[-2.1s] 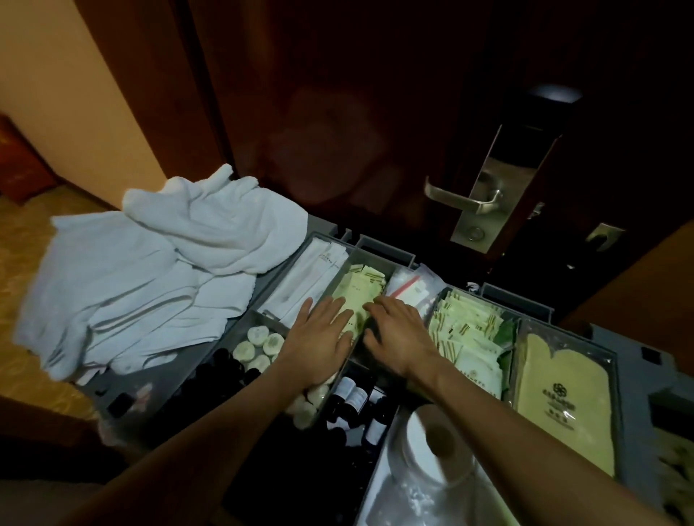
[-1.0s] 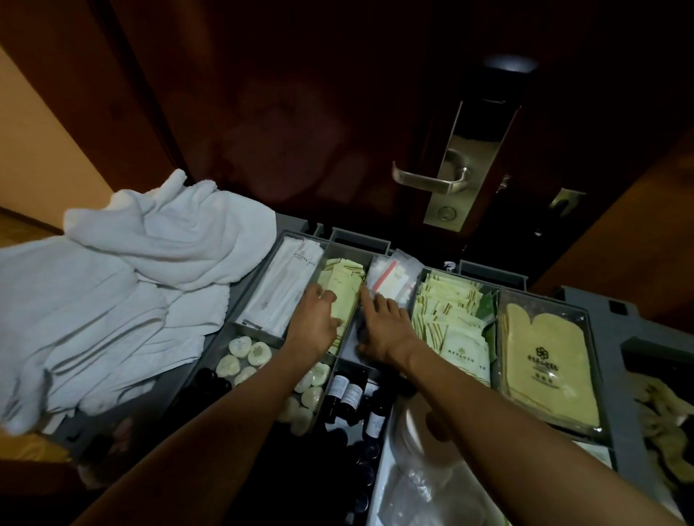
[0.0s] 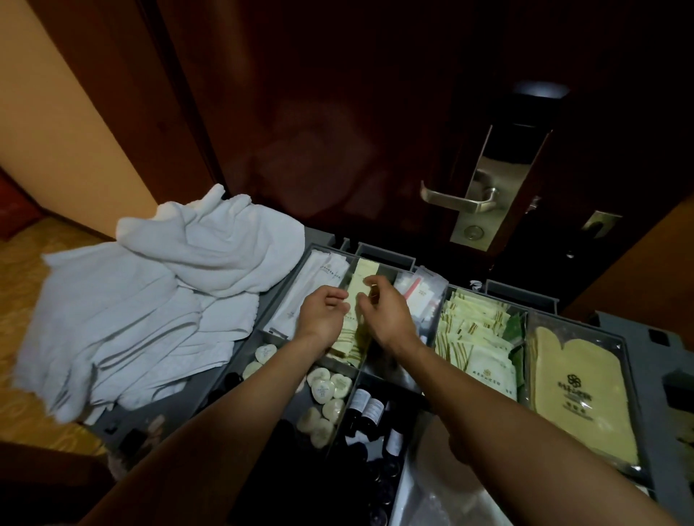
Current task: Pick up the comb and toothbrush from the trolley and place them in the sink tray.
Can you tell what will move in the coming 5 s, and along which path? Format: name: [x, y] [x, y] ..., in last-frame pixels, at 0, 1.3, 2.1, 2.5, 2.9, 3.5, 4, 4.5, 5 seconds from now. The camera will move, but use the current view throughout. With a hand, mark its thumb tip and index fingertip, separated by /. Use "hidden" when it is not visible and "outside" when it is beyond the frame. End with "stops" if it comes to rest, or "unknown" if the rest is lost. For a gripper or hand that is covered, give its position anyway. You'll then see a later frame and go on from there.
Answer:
pale green comb packet: [359, 295] [375, 298] [620, 374] outside outside outside outside outside outside
white toothbrush packet: hidden [345, 273] [601, 366] outside outside outside outside outside outside
left hand: [348, 305]/[349, 299] [342, 285]/[341, 277] [596, 370]/[620, 337] outside outside outside outside outside outside
right hand: [359, 295]/[365, 282] [378, 293]/[373, 279] [632, 383]/[628, 345] outside outside outside outside outside outside

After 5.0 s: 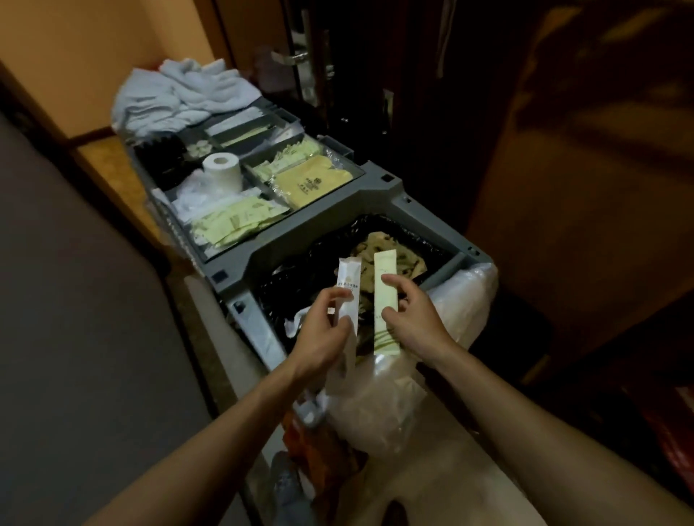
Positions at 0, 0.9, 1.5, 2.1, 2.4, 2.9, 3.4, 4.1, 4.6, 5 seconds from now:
pale green comb packet: [386, 302] outside outside outside outside hidden hidden hidden hidden hidden
white toothbrush packet: [346, 323] outside outside outside hidden hidden hidden hidden hidden hidden
left hand: [344, 322]/[350, 297] outside outside outside unknown
right hand: [385, 315]/[382, 279] outside/[324, 505] outside outside outside unknown

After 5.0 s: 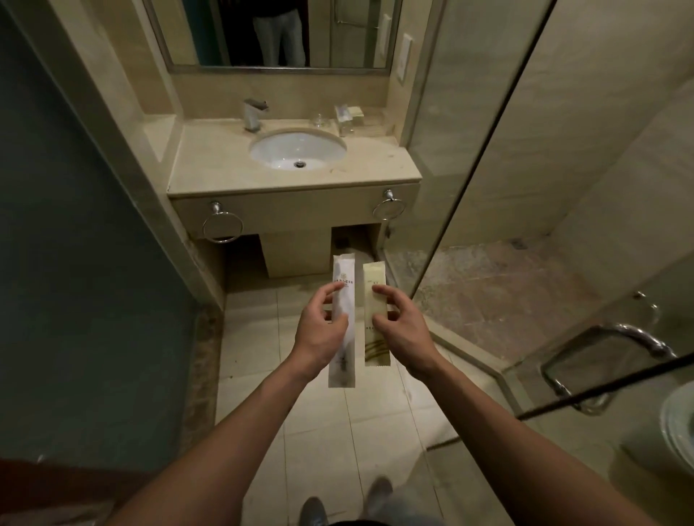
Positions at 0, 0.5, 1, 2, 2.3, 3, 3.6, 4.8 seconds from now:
pale green comb packet: [375, 313] [376, 215] [375, 170] [366, 115] [371, 111] [369, 120] [367, 122] [367, 115]
white toothbrush packet: [343, 320] [357, 219] [357, 170] [347, 109] [355, 106] [359, 111] stops
left hand: [348, 306]/[344, 280] [362, 210]/[361, 190] [359, 159]/[359, 141] [348, 99]/[349, 87] [356, 99]/[357, 87] [360, 105]/[360, 94] [357, 104]/[357, 94] [359, 101]/[363, 94]
right hand: [373, 312]/[374, 284] [380, 211]/[376, 190] [378, 158]/[374, 143] [365, 103]/[364, 92] [372, 101]/[370, 92] [372, 109]/[367, 104] [367, 112]/[367, 108] [368, 99]/[367, 98]

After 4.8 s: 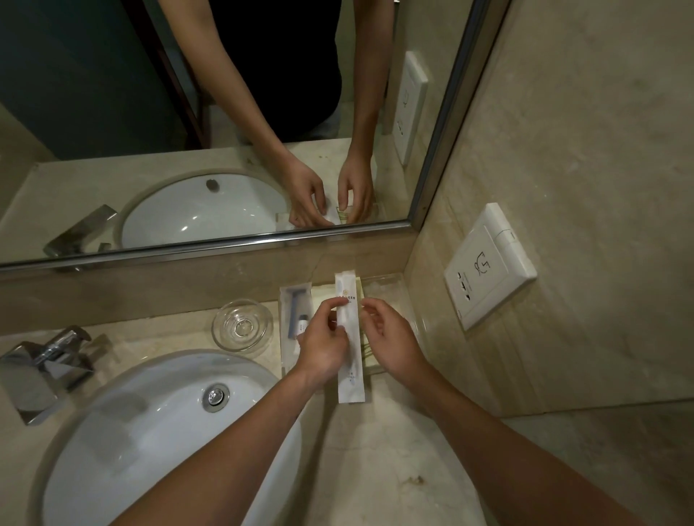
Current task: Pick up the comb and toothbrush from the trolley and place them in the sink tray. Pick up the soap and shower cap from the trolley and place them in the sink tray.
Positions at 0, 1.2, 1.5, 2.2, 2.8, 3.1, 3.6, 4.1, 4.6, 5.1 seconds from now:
white toothbrush packet: [349, 337] [382, 328] [383, 326] [378, 325] [378, 325] [378, 325] hidden hidden hidden hidden
left hand: [339, 328]/[350, 302] [365, 355]/[370, 326] [361, 352]/[366, 325] [348, 416]/[360, 371] outside unknown
right hand: [364, 315]/[362, 300] [390, 339]/[378, 311] [387, 336]/[378, 309] [380, 424]/[378, 385] outside unknown

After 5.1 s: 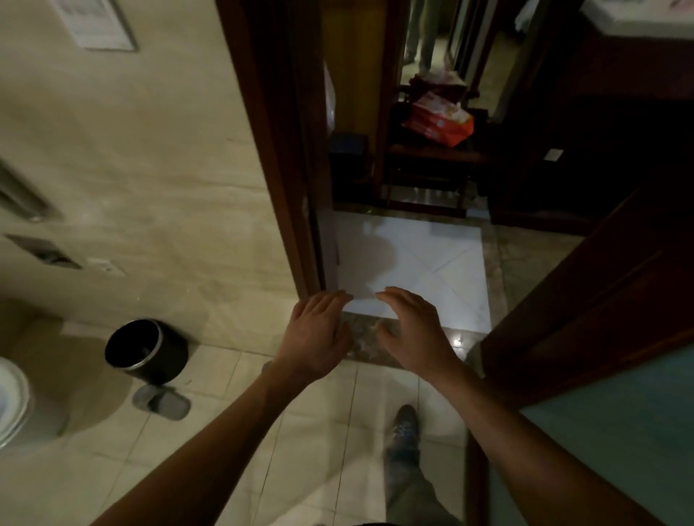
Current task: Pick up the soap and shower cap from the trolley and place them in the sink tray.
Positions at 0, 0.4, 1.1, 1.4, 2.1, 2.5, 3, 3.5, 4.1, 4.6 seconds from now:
left hand: [349, 326]/[350, 300] [413, 219]/[411, 198] [424, 123]/[417, 107] [413, 91]/[408, 77] [395, 66]/[383, 54] [359, 52]/[341, 53] [307, 49]/[293, 50] [252, 45]/[237, 44] [186, 34]/[176, 37] [162, 39]/[156, 33]
right hand: [377, 328]/[377, 299] [438, 219]/[436, 201] [441, 120]/[438, 109] [426, 85]/[423, 76] [401, 54]/[390, 47] [360, 48]/[348, 42] [309, 37]/[299, 29] [248, 34]/[237, 29] [190, 34]/[181, 28] [167, 31]/[162, 26]

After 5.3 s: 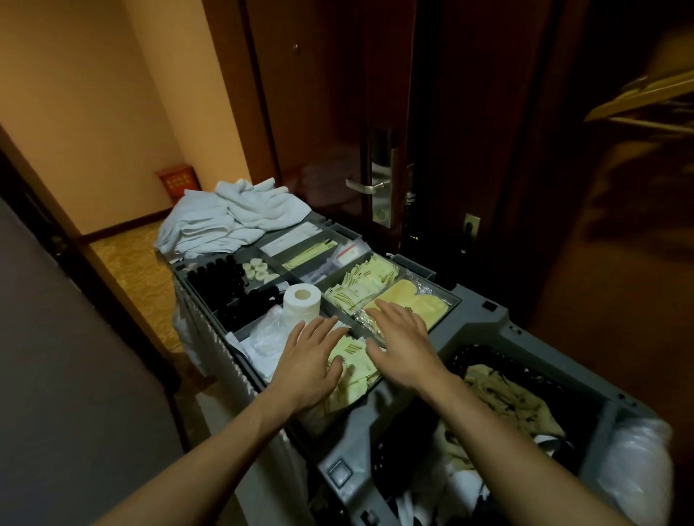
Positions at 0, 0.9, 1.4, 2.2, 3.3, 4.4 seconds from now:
small round white soap: hidden hidden hidden [261, 269] [271, 254] [325, 264]
left hand: [342, 353]/[347, 322] [289, 271]/[300, 252] [268, 266]/[276, 249] [257, 269]/[260, 272] [269, 258]/[275, 253] [323, 266]/[329, 261]
right hand: [370, 332]/[370, 300] [308, 270]/[314, 251] [282, 257]/[290, 242] [263, 259]/[272, 248] [281, 251]/[290, 239] [336, 265]/[347, 258]

